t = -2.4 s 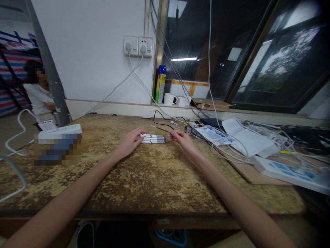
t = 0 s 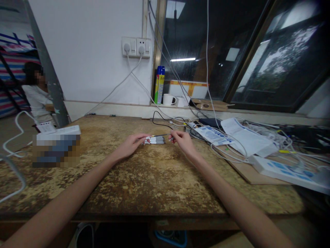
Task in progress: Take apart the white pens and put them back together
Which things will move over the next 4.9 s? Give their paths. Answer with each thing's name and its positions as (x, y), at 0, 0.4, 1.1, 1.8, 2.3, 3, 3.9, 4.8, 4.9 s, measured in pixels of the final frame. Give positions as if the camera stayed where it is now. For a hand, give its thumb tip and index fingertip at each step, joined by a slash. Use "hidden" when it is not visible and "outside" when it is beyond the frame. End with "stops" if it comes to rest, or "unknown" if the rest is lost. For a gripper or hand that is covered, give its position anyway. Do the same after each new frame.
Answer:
white pen with grey grip: (144, 138) (145, 138) (145, 138) (144, 139) (145, 139) (147, 142) (146, 141) (150, 141) (151, 142)
black ink refill: (161, 136) (161, 133) (161, 134) (160, 134) (159, 135) (156, 140) (155, 139) (158, 139) (158, 140)
left hand: (147, 138)/(153, 138) (147, 138)/(153, 138) (147, 138)/(152, 138) (147, 139)/(152, 137) (148, 139)/(152, 138) (152, 143)/(155, 141) stops
right hand: (171, 131)/(168, 139) (172, 129)/(169, 136) (171, 130)/(169, 136) (171, 129)/(169, 136) (169, 131)/(167, 137) (163, 137)/(162, 141) (169, 135)/(166, 135) (163, 138)/(163, 137) (162, 139)/(161, 138)

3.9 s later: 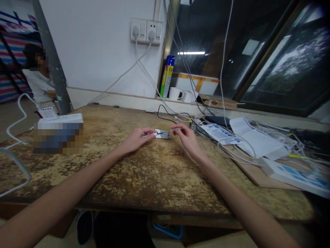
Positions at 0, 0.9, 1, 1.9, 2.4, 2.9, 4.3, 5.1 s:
white pen with grey grip: (151, 134) (155, 134) (156, 135) (158, 136) (159, 137) (157, 137) (160, 136) (180, 134)
left hand: (156, 136)/(159, 134) (157, 136)/(160, 135) (158, 136)/(161, 135) (159, 139)/(162, 136) (160, 140)/(163, 138) (159, 140)/(162, 138) (159, 132)/(159, 141) (135, 123)/(135, 130)
right hand: (175, 129)/(172, 129) (170, 132)/(168, 131) (168, 133)/(167, 132) (165, 136)/(162, 134) (166, 134)/(163, 134) (166, 134)/(169, 142) (172, 126)/(167, 131) (190, 119)/(189, 122)

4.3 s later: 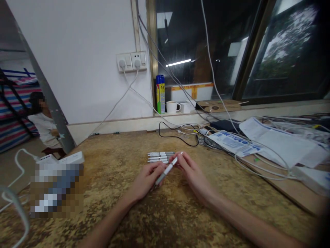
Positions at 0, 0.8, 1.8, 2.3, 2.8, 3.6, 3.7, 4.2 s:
white pen with grey grip: (168, 169) (192, 164) (191, 160) (188, 156) (182, 162) (183, 161) (184, 162) (186, 160)
left hand: (166, 166)/(169, 174) (139, 155)/(140, 161) (136, 155)/(140, 162) (137, 161)/(141, 167) (145, 171)/(145, 175) (146, 170)/(149, 175) (148, 173)/(151, 178) (151, 180)/(152, 179)
right hand: (179, 155)/(175, 161) (198, 142)/(198, 148) (200, 140)/(197, 143) (196, 137)/(194, 140) (188, 143)/(187, 144) (190, 143)/(188, 144) (190, 143)/(188, 144) (193, 141)/(190, 143)

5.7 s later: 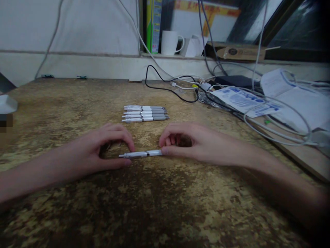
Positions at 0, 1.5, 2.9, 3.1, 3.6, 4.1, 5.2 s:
white pen with grey grip: (145, 119) (146, 136) (148, 136) (149, 138) (149, 135) (150, 136) (130, 129)
left hand: (131, 161)/(134, 154) (131, 144)/(134, 146) (138, 140)/(137, 150) (138, 140)/(134, 153) (136, 135)/(133, 153) (136, 133)/(133, 158) (128, 135)/(147, 125)
right hand: (162, 149)/(164, 151) (158, 131)/(163, 146) (157, 141)/(153, 137) (158, 138)/(153, 137) (159, 138)/(158, 135) (163, 137)/(161, 137) (173, 116)/(167, 115)

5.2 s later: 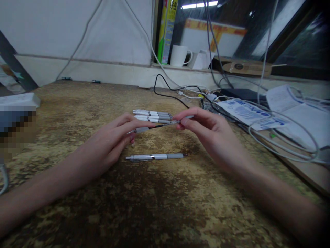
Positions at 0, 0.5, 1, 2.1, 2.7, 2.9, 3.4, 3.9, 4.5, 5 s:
white pen with grey grip: (140, 130) (142, 133) (133, 128) (126, 126) (126, 127) (127, 127) (131, 131) (135, 135) (140, 140) (137, 135)
black ink refill: (159, 126) (160, 130) (167, 123) (159, 123) (165, 118) (168, 117) (166, 124) (159, 131) (160, 138) (156, 131)
left hand: (138, 135)/(156, 127) (138, 138)/(157, 132) (134, 134)/(145, 125) (131, 128)/(133, 123) (131, 128)/(134, 124) (132, 130)/(136, 126) (135, 134)/(141, 130) (139, 139)/(146, 133) (144, 144)/(150, 136) (141, 139)/(145, 132)
right hand: (180, 121)/(175, 119) (172, 126)/(169, 139) (184, 114)/(182, 133) (175, 127)/(176, 125) (180, 118)/(178, 128) (184, 113)/(180, 129) (182, 113)/(181, 133) (174, 125)/(173, 138) (173, 127)/(169, 140) (178, 124)/(172, 122)

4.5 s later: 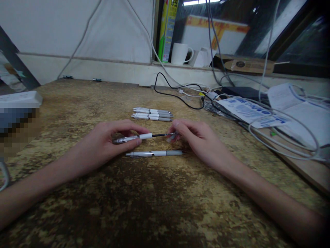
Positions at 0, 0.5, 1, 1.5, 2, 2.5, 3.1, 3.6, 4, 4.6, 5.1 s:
white pen with grey grip: (156, 153) (156, 153) (156, 153) (156, 153) (156, 153) (156, 153) (156, 153) (156, 153) (156, 153) (156, 154) (158, 161)
white pen with grey grip: (140, 137) (137, 132) (146, 134) (151, 139) (150, 137) (149, 135) (151, 138) (131, 118) (155, 135) (210, 121) (207, 121)
black ink refill: (159, 135) (156, 128) (157, 132) hidden hidden hidden hidden hidden hidden hidden hidden
left hand: (143, 141)/(149, 134) (141, 136)/(144, 130) (145, 140)/(151, 132) (147, 145)/(156, 137) (147, 142)/(154, 134) (146, 140)/(150, 134) (147, 144)/(151, 135) (137, 119)/(149, 117) (155, 144)/(164, 145) (150, 151)/(152, 145) (149, 162)/(152, 159)
right hand: (172, 124)/(168, 138) (177, 122)/(171, 120) (165, 132)/(159, 130) (164, 132)/(158, 135) (169, 129)/(163, 132) (166, 130)/(169, 148) (169, 129)/(184, 153) (161, 137)/(164, 151) (161, 133)/(158, 131) (238, 82)/(213, 108) (236, 85)/(237, 101)

